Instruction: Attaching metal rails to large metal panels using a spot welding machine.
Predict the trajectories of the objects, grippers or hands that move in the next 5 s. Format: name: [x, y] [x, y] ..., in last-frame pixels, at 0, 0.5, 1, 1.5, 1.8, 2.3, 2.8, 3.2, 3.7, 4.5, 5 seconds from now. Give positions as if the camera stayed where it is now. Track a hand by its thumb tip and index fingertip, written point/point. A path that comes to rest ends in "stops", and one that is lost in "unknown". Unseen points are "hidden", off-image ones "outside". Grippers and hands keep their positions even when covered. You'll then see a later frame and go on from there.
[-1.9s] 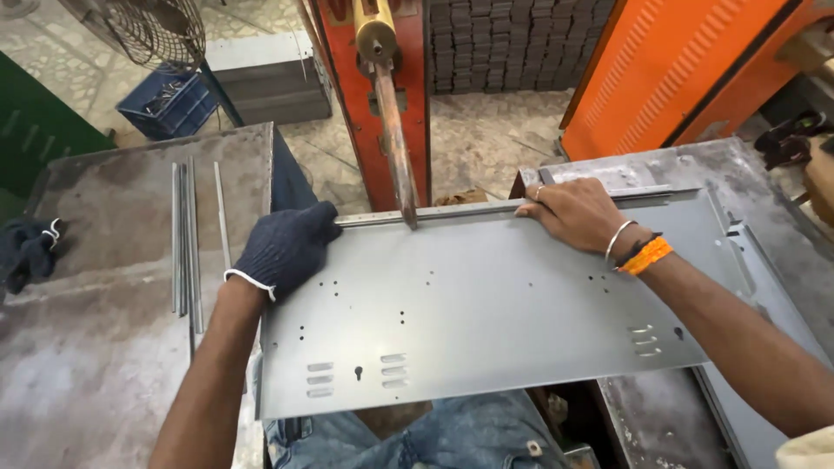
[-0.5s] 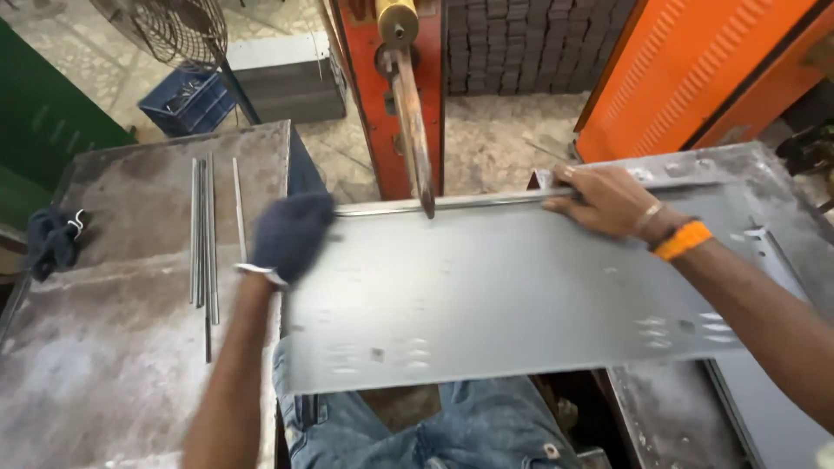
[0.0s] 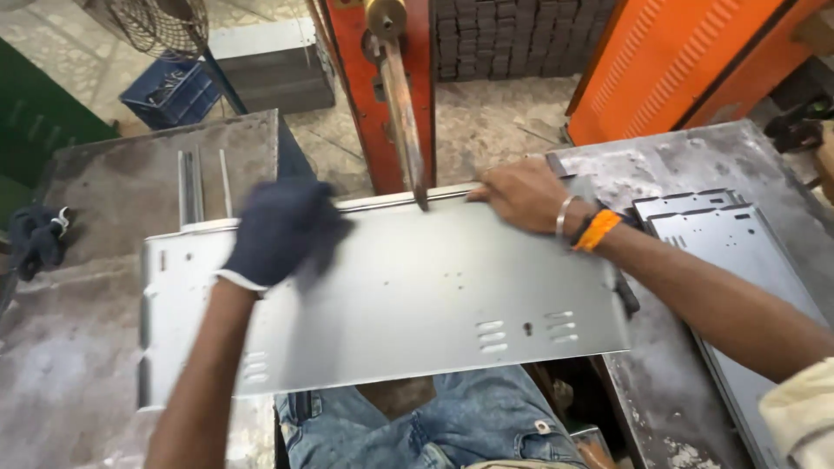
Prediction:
large grey metal panel with vents: [384, 297] [351, 294] [297, 323] [249, 332] [266, 353] [438, 448] [452, 468] outside outside [177, 455] [177, 455]
long flat metal guide strip: [378, 202] [292, 215] [250, 222] [224, 247] [230, 265] [361, 350] [361, 361] [467, 369] [409, 350] [444, 321] [713, 383]
thin metal rail: [378, 208] [292, 221] [250, 228] [224, 254] [230, 272] [360, 355] [361, 367] [330, 396] hidden hidden hidden
left hand: [333, 220]/[326, 196] [400, 218]/[381, 218] [364, 212]/[335, 219] [330, 235]/[302, 245] [345, 247]/[315, 258] [469, 339]/[441, 330] [456, 373]/[434, 345] [345, 409]/[350, 372] outside [475, 324]/[488, 329] [623, 348]/[624, 344]
right hand: [471, 195]/[492, 196] [444, 207]/[453, 205] [457, 190]/[459, 183] [463, 203]/[449, 200] [464, 200]/[455, 200] [512, 344]/[501, 298] [524, 337]/[520, 315] [569, 328]/[543, 308] [486, 357]/[487, 327] [501, 367]/[515, 350] [671, 338]/[695, 335]

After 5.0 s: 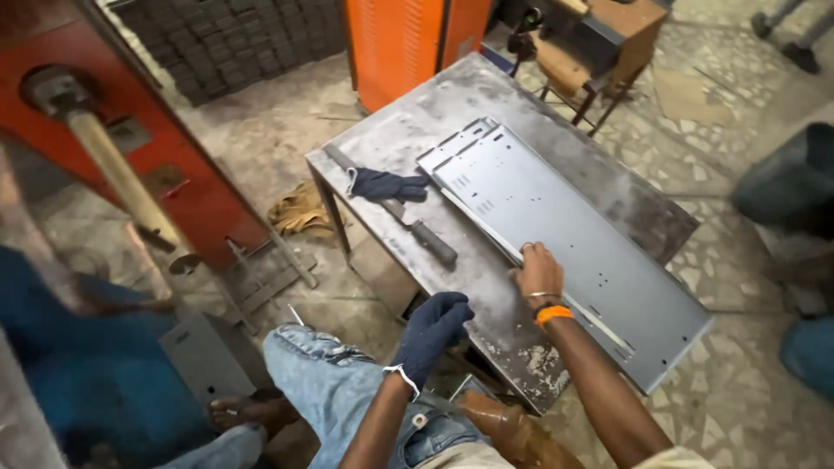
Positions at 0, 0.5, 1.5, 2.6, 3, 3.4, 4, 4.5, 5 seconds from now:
large grey metal panel with vents: [571, 248] [583, 245] [567, 238] [439, 253] [252, 354] [143, 349] [176, 341] [197, 300] [195, 319]
long flat metal guide strip: [554, 287] [564, 242] [599, 210] [480, 121] [259, 190] [415, 118] [139, 248] [184, 207] [180, 215]
thin metal rail: [48, 451] [48, 451] [48, 451] [48, 451] [48, 451] [47, 449] [46, 445] [45, 442] [69, 468]
left hand: [462, 309]/[467, 302] [458, 301]/[470, 300] [477, 305]/[486, 310] [366, 258]/[375, 248] [170, 395]/[192, 372] [178, 415]/[192, 376] [183, 415]/[187, 388] outside outside
right hand: [512, 266]/[526, 255] [534, 255]/[544, 246] [595, 202]/[592, 201] [478, 173]/[473, 177] [278, 212]/[293, 221] [367, 135]/[371, 133] [159, 237]/[161, 216] [202, 202]/[210, 195] [199, 210]/[207, 200]

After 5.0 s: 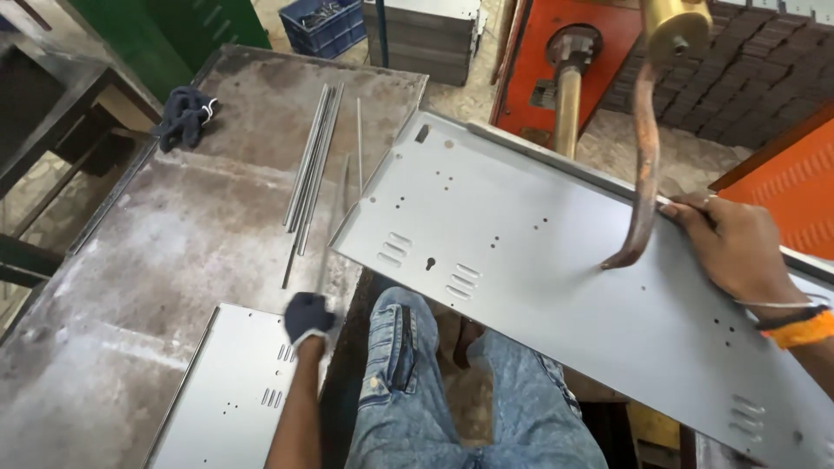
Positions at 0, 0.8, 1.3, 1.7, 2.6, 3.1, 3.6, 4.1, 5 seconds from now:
large grey metal panel with vents: [573, 274] [608, 298] [619, 294] [621, 295] [597, 293] [597, 323] [601, 367] [631, 354] [606, 361]
long flat metal guide strip: [645, 195] [636, 193] [639, 199] [644, 198] [636, 192] [610, 212] [598, 250] [666, 240] [646, 251]
thin metal rail: [330, 241] [561, 257] [622, 206] [628, 203] [626, 200] [610, 220] [600, 257] [666, 248] [647, 259]
left hand: [320, 300]/[319, 300] [375, 238]/[375, 230] [423, 168]/[425, 155] [435, 172]/[431, 167] [428, 174]/[427, 168] [424, 195]/[419, 188] [407, 246]/[412, 232] [463, 225]/[457, 213] [438, 228]/[431, 217]
right hand: [676, 209]/[676, 203] [653, 192]/[645, 187] [664, 210]/[652, 194] [671, 206]/[656, 188] [715, 209]/[704, 188] [802, 248]/[811, 261] [807, 278]/[809, 272] [769, 263]/[769, 256] [737, 274]/[754, 275]

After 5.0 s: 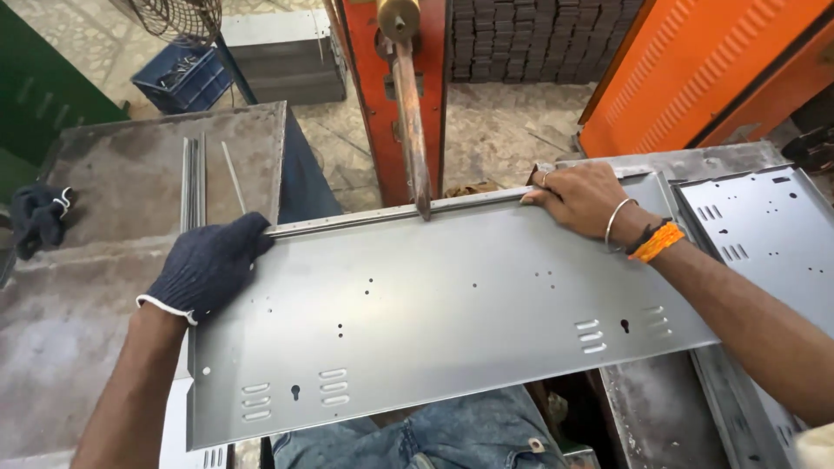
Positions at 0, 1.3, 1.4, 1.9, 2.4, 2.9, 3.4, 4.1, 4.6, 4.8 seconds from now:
large grey metal panel with vents: [450, 306] [550, 304] [556, 306] [612, 291] [582, 286] [393, 314] [342, 328] [344, 330] [252, 357] [244, 361]
long flat metal guide strip: [450, 203] [533, 206] [538, 206] [597, 198] [575, 191] [376, 218] [296, 223] [296, 233] [223, 259] [217, 263]
thin metal rail: [450, 210] [533, 212] [538, 213] [597, 204] [575, 198] [376, 225] [295, 229] [296, 239] [222, 266] [217, 270]
left hand: [267, 243]/[261, 236] [364, 235]/[360, 228] [375, 230]/[369, 215] [411, 191]/[412, 181] [392, 190]/[388, 183] [253, 249]/[224, 218] [398, 224]/[377, 221] [392, 230]/[381, 227] [299, 249]/[287, 246] [296, 254]/[280, 254]
right hand: [526, 198]/[544, 194] [620, 206]/[629, 201] [625, 201]/[634, 191] [669, 197]/[701, 184] [651, 194]/[694, 199] [477, 210]/[481, 204] [454, 214]/[455, 199] [463, 211]/[477, 205] [470, 208]/[471, 207] [470, 208]/[468, 205]

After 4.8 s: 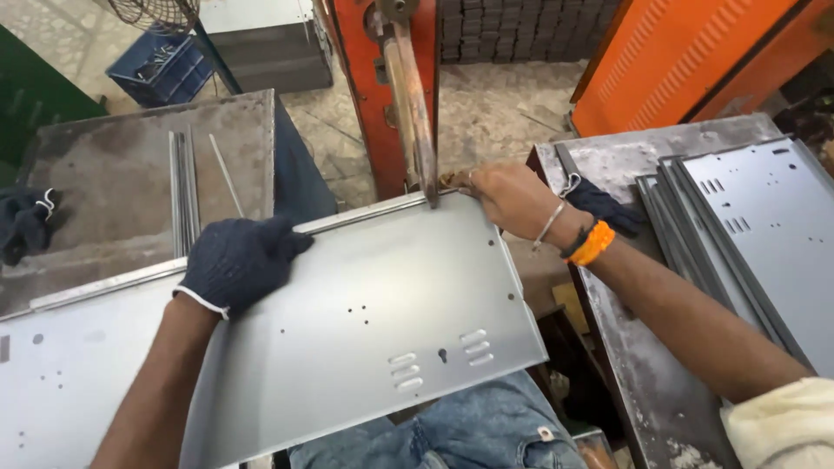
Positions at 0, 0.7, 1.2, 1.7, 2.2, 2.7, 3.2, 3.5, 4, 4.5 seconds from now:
large grey metal panel with vents: [267, 358] outside outside outside outside outside [248, 393] stops
long flat metal guide strip: [222, 257] [296, 317] [343, 395] [413, 366] [501, 282] [354, 344] [425, 307] [376, 286] [362, 226] [379, 152]
thin metal rail: [222, 263] [296, 324] [342, 401] [333, 407] hidden hidden hidden hidden hidden hidden
flat file with black handle: [586, 208] [586, 208] [586, 208] [586, 208] [586, 208] [586, 208] [606, 250] [592, 236] [544, 243] [466, 289]
left hand: [302, 244]/[285, 244] [345, 312]/[321, 318] [446, 382]/[417, 373] [418, 385]/[413, 358] outside outside [430, 290]/[439, 285] [389, 277]/[396, 272] [383, 215]/[390, 217] [402, 149]/[414, 158]
right hand: [480, 190]/[477, 187] [499, 252]/[495, 234] [521, 366]/[505, 317] [567, 316]/[554, 310] [613, 336]/[616, 331] [447, 365]/[455, 362] [556, 301]/[571, 298] [591, 274]/[615, 260] [541, 289]/[517, 293] [452, 304]/[433, 305]

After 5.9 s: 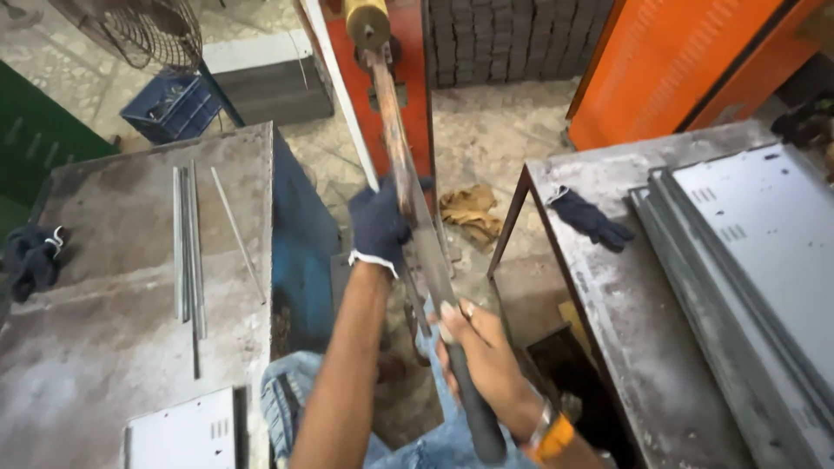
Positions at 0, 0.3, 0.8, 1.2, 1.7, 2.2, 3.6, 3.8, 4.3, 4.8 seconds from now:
large grey metal panel with vents: [775, 261] [775, 261] [775, 261] [775, 261] [775, 261] [775, 261] [699, 273] [534, 328] [442, 217] [428, 219]
long flat metal guide strip: [373, 182] [338, 211] [398, 309] [416, 305] [361, 273] [672, 317] [654, 430] [622, 402] [460, 323] [638, 202]
flat file with black handle: [443, 300] [446, 258] [580, 276] [574, 237] [577, 249] stops
left hand: [401, 179]/[411, 176] [338, 182]/[366, 186] [382, 284]/[412, 282] [408, 285]/[428, 279] [371, 286]/[384, 274] [503, 299]/[519, 294] [594, 272]/[632, 278] [543, 279]/[573, 278] [462, 282]/[477, 280] [411, 280]/[421, 268]
right hand: [446, 303]/[432, 318] [463, 276]/[459, 287] [583, 314]/[592, 296] [572, 271]/[582, 257] [405, 321]/[408, 313] [659, 328]/[685, 335] [680, 402]/[702, 399] [577, 403]/[591, 399] [484, 304]/[488, 279] [747, 243]/[755, 221]

